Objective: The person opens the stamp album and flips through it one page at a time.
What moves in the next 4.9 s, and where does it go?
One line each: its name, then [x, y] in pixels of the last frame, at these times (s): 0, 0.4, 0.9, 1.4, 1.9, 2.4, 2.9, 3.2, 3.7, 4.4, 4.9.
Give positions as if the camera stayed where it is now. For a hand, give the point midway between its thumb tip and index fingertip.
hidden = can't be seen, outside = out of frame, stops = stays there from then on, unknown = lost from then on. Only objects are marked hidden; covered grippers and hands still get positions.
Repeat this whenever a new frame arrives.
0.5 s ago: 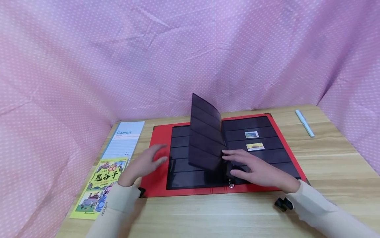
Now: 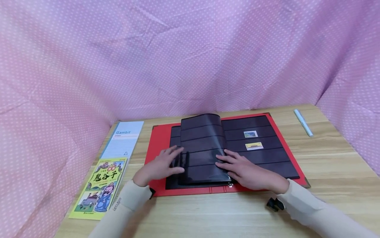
black plastic album page: [203, 148] [206, 148] [206, 148] [204, 148] [202, 150] [200, 150] [195, 155] stops
left hand: [181, 160] [188, 169] [186, 170] [184, 169] [180, 169] [176, 170] [173, 174] stops
right hand: [221, 169] [222, 168] [227, 158] [225, 157] [220, 157] [217, 159] [215, 160] [232, 149] [270, 152] [271, 149] [271, 146]

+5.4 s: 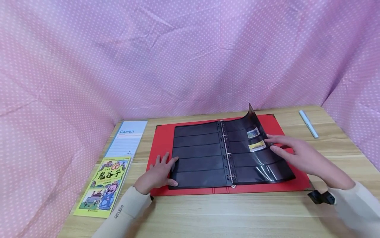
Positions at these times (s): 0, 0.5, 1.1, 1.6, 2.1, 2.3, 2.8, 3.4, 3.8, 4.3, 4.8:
black album page with two stamps: [255, 147] [253, 141] [247, 135] [241, 134] [224, 134] [215, 132] [204, 146] [207, 149] [208, 149] [205, 150] hidden
right hand: [269, 145] [272, 132] [271, 121] [265, 125] [236, 148] [229, 158] [227, 169] [226, 170] [231, 162] [226, 162] unknown

